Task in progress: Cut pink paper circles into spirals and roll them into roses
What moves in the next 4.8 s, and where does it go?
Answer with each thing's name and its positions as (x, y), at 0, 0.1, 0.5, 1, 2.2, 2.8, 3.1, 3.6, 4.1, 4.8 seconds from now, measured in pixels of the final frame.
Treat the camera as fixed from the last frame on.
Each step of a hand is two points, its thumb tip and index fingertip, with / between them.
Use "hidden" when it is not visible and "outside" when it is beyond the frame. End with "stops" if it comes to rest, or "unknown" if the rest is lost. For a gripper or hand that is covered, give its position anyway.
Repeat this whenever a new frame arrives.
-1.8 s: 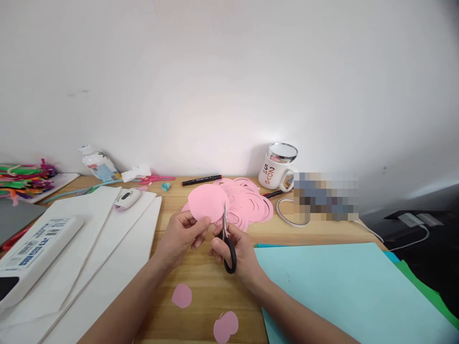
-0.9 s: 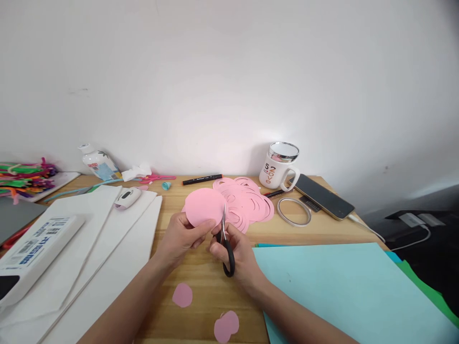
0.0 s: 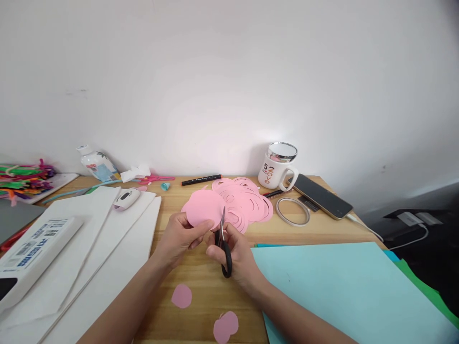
left hand: (215, 223)/(199, 238) (214, 222)/(200, 237) (212, 221)/(196, 235) (215, 222)/(203, 237) (211, 216)/(200, 230) (218, 226)/(206, 241) (217, 226)/(209, 237) (215, 221)/(205, 233) stops

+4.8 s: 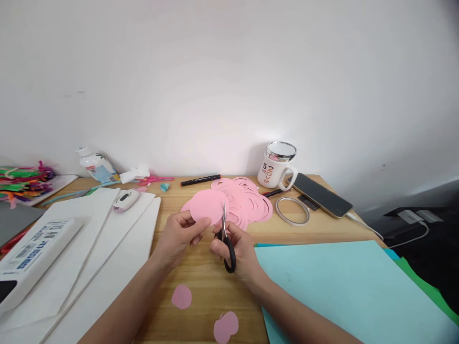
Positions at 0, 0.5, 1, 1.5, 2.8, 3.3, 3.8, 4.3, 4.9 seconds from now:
right hand: (209, 242)/(216, 236) (207, 246)/(214, 241) (205, 248)/(214, 238) (207, 246)/(216, 239) (207, 250)/(214, 239) (206, 249)/(214, 243) (204, 251)/(214, 236) (206, 247)/(214, 241) (203, 255)/(215, 231)

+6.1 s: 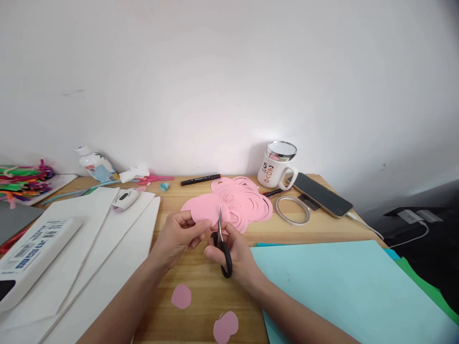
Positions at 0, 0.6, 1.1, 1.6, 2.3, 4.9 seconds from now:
black-handled scissors: (220, 241) (222, 240) (222, 239) (221, 238) (225, 238) (232, 235)
pink paper circle: (206, 209) (206, 209) (206, 207) (208, 204) (211, 207) (219, 206)
right hand: (203, 253)/(214, 236) (206, 249)/(213, 235) (206, 248)/(213, 238) (204, 248)/(213, 237) (216, 247)/(217, 233) (215, 241)/(220, 234)

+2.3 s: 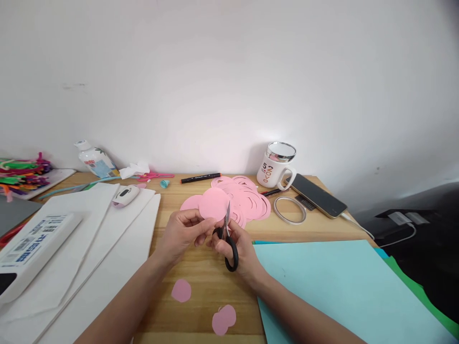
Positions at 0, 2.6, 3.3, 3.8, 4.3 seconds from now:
pink paper circle: (213, 205) (220, 205) (209, 212) (206, 212) (205, 211)
right hand: (218, 243)/(218, 230) (217, 238)/(221, 231) (209, 248)/(220, 238) (206, 252)/(214, 229) (207, 245)/(214, 229)

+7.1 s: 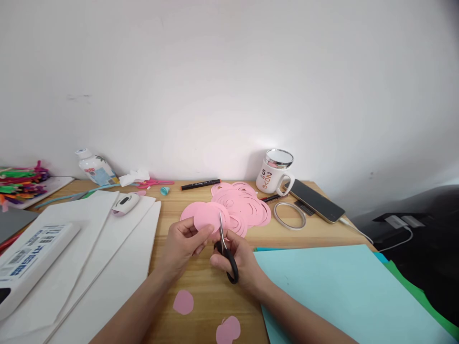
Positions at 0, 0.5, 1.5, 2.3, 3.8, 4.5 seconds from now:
left hand: (215, 226)/(208, 238) (214, 223)/(209, 241) (214, 227)/(207, 244) (216, 228)/(207, 249) (218, 230)/(216, 249) (213, 226)/(205, 249)

